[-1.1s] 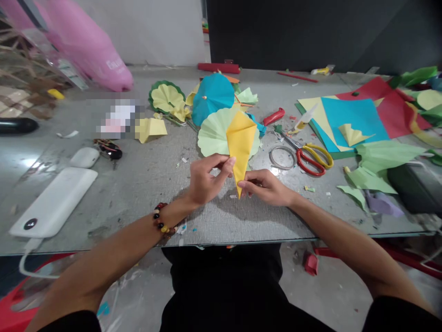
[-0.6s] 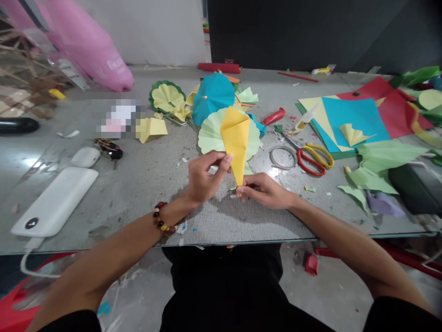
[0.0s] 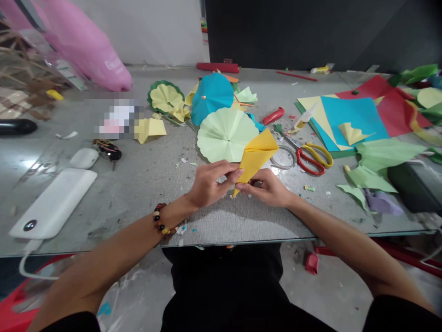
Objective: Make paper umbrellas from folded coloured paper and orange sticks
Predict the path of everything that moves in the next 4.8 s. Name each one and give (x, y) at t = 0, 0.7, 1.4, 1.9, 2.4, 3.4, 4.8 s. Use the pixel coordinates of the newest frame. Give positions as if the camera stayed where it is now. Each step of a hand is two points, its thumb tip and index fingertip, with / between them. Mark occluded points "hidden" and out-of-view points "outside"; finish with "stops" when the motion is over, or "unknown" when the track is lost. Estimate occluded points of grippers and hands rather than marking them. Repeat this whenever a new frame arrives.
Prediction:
right hand: (237, 189)/(241, 193) (246, 171)/(251, 184) (268, 153)/(267, 176) (252, 165)/(258, 185) (264, 156)/(256, 183) (244, 176)/(248, 193) (238, 186)/(242, 191)

